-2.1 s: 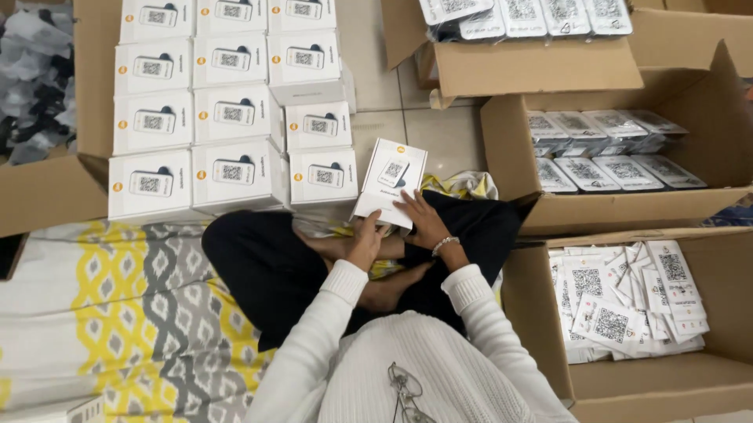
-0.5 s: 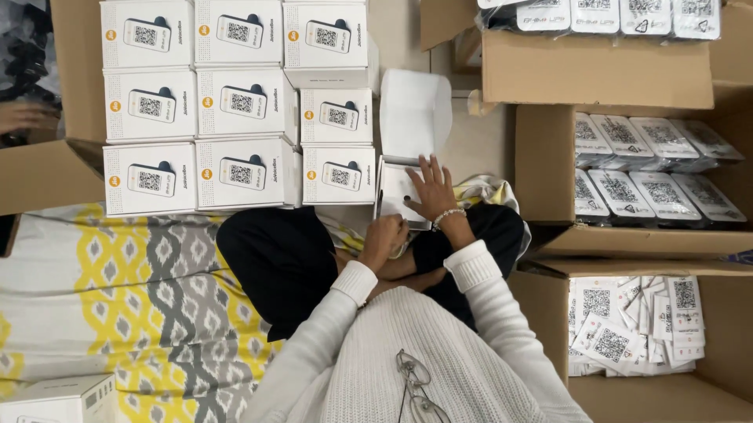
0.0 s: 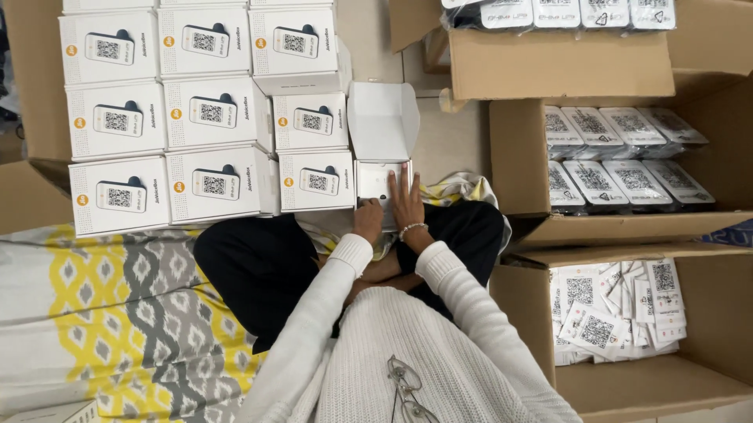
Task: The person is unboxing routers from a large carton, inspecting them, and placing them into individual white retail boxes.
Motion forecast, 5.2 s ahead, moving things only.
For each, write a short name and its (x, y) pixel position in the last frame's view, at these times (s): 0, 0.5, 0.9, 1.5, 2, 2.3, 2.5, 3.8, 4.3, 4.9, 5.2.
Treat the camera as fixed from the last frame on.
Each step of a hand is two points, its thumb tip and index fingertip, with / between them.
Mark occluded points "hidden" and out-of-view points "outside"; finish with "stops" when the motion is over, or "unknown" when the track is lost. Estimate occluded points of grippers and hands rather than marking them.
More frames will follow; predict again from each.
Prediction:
plastic-wrapped QR code device: (560, 127) (560, 127) (560, 127) (560, 127) (551, 114) (575, 111) (614, 137) (404, 252) (391, 262) (381, 260) (383, 260)
left hand: (375, 212)/(372, 201) (374, 221)/(379, 206) (382, 209)/(385, 205) (402, 219)/(397, 205) (405, 221)/(399, 213) (405, 221)/(400, 213) (404, 223)/(399, 213) (400, 268)/(396, 246) (382, 272)/(381, 240) (366, 251)/(364, 224) (354, 253)/(366, 250)
right hand: (403, 197)/(392, 170) (401, 195)/(391, 167) (393, 202)/(388, 170) (554, 124)/(553, 145) (542, 123)/(567, 136) (569, 125)/(570, 132) (593, 161)/(586, 155) (407, 275)/(408, 231) (412, 271)/(407, 255) (417, 255)/(403, 251) (403, 281)/(400, 258)

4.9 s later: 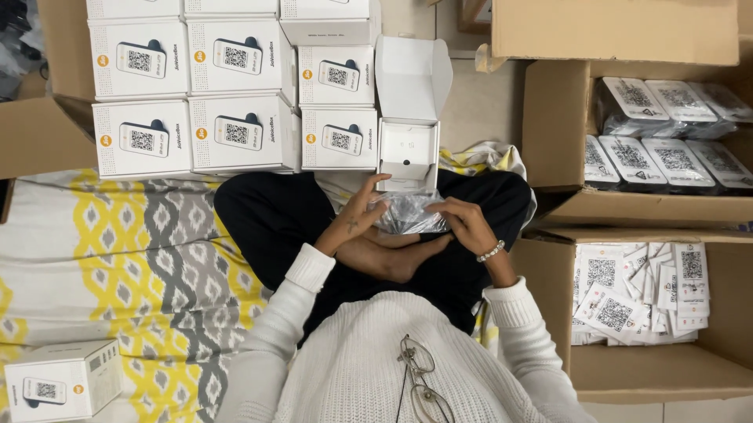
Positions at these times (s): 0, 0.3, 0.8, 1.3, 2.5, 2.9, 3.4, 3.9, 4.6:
plastic-wrapped QR code device: (407, 214) (407, 217) (409, 228) (409, 156) (419, 150) (433, 155) (433, 155) (433, 155) hidden
QR code card: (612, 314) (612, 314) (612, 314) (612, 314) (612, 314) (612, 314) (615, 315) (689, 268) (419, 146)
left hand: (391, 206)/(390, 179) (376, 209)/(388, 207) (395, 225)/(389, 203) (388, 137)/(384, 143) (406, 147)/(413, 115) (533, 238)/(565, 232) (542, 270)/(587, 267) (534, 262)/(561, 240) (395, 172)/(390, 150)
right hand: (444, 214)/(430, 208) (426, 239)/(425, 216) (427, 211)/(430, 204) (426, 128)/(435, 148) (447, 159)/(459, 132) (629, 294)/(644, 302) (611, 318)/(638, 345) (715, 296)/(724, 301) (426, 146)/(446, 134)

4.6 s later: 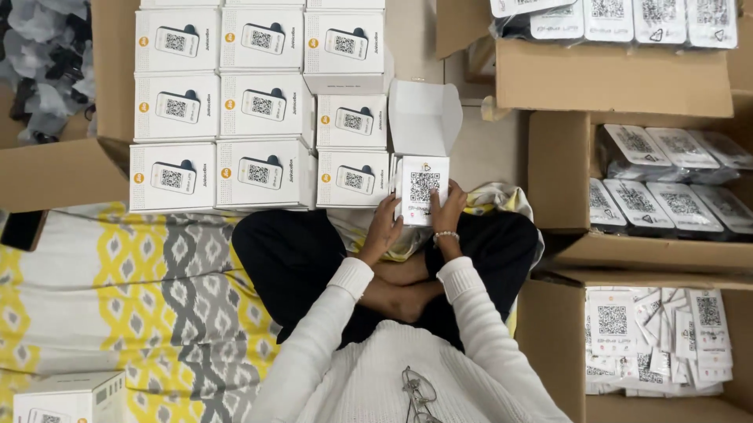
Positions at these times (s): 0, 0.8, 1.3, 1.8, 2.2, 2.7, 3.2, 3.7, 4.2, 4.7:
white retail box: (419, 176) (408, 187) (414, 188) (414, 192) (420, 178) (421, 166) (418, 163) (413, 165) (414, 177) (421, 180)
QR code card: (424, 190) (410, 201) (410, 201) hidden hidden hidden hidden hidden hidden hidden
left hand: (401, 215)/(396, 195) (396, 128)/(383, 114) (387, 183)/(383, 169) (392, 209)/(392, 191) (393, 190)/(393, 172) (397, 185)/(390, 166) (409, 196)/(381, 182) (378, 187)/(386, 181) (395, 234)/(395, 223) (409, 190)/(392, 173)
right hand: (431, 191)/(450, 179) (440, 140)/(448, 137) (442, 190)/(447, 182) (433, 206)/(436, 203) (440, 191)/(442, 189) (437, 190)/(446, 169) (449, 148)/(441, 135) (413, 159)/(415, 154) (411, 196)/(399, 184) (430, 193)/(453, 172)

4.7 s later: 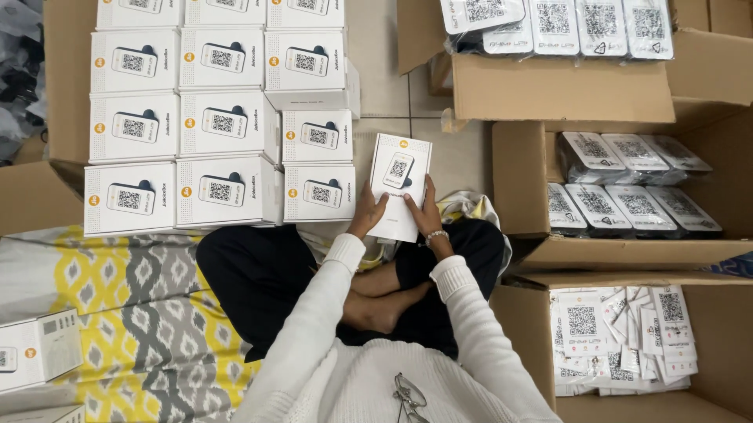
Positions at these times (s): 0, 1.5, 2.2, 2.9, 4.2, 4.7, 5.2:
white retail box: (398, 183) (402, 193) (399, 196) (390, 214) (346, 137) (319, 128) (331, 126)
left hand: (386, 194)/(370, 179) (376, 177)/(367, 171) (379, 228)/(376, 161) (365, 228)/(353, 224) (311, 214)/(289, 191) (273, 201)/(237, 181) (130, 302)/(104, 303)
right hand: (405, 195)/(427, 174) (436, 181)/(440, 181) (419, 227)/(429, 178) (416, 238)/(407, 215) (379, 135)/(379, 134) (353, 125)/(364, 122) (234, 314)/(224, 301)

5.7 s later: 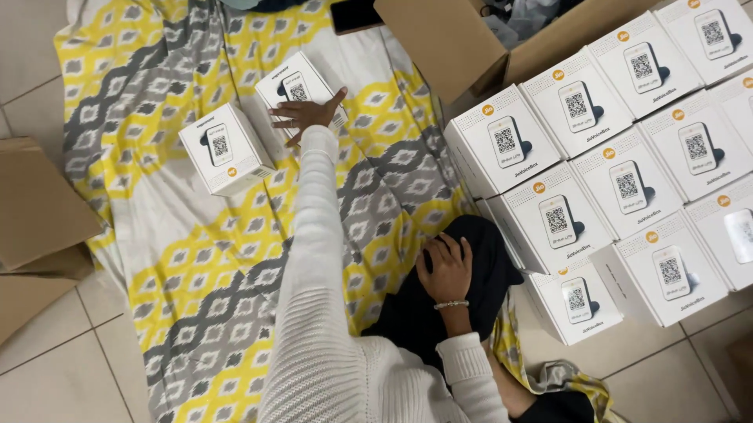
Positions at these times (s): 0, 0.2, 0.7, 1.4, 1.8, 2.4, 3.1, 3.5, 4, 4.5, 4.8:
white retail box: (300, 94) (295, 96) (369, 181) (590, 379) (608, 375) (606, 372) (584, 360) (589, 373) (586, 364) stops
left hand: (345, 93)/(279, 102) (339, 102)/(272, 104) (361, 203)/(341, 180) (538, 357)/(652, 388) (560, 406)/(603, 382) (540, 401)/(553, 397) (539, 375)/(551, 366) (548, 397)/(561, 387) outside outside outside
right hand: (422, 251)/(428, 246) (422, 249)/(427, 245) (417, 242)/(430, 231) (607, 422)/(625, 380) (592, 389)/(570, 378) (606, 419)/(601, 405) (627, 369)/(657, 362) (642, 416)/(657, 405) outside outside outside

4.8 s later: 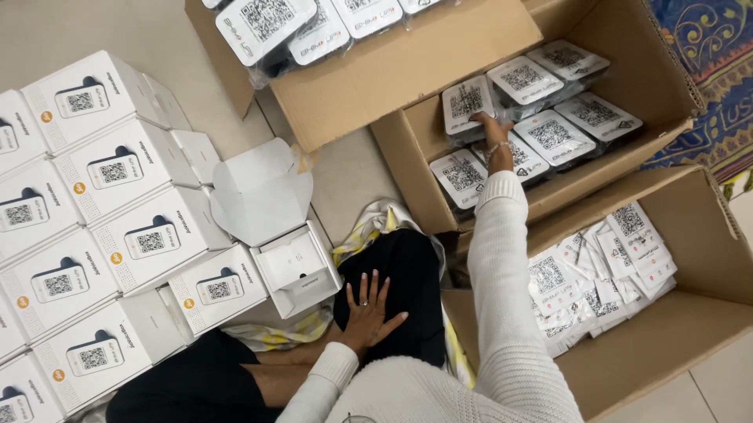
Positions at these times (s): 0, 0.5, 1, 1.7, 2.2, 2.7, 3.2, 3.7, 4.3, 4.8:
plastic-wrapped QR code device: (468, 106) (495, 159) (352, 311) (303, 344) (295, 322) (274, 283) (275, 292) (284, 287) (296, 284) (296, 284)
QR code card: hidden hidden hidden hidden hidden hidden hidden hidden (573, 303) (621, 284)
left hand: (405, 317)/(387, 278) (401, 312)/(393, 280) (302, 317)/(314, 260) (297, 355)/(300, 323) (278, 310)/(288, 299) (266, 281)/(260, 274) (276, 289)/(261, 279) (291, 281)/(285, 261) (417, 319)/(448, 312) (421, 322)/(429, 315)
right hand: (476, 112)/(483, 116) (510, 184)/(504, 172) (388, 314)/(372, 295) (333, 363)/(339, 304) (314, 314)/(318, 283) (295, 266)/(302, 247) (301, 277)/(304, 260) (309, 275)/(302, 257) (553, 300)/(574, 289) (619, 306)/(622, 307)

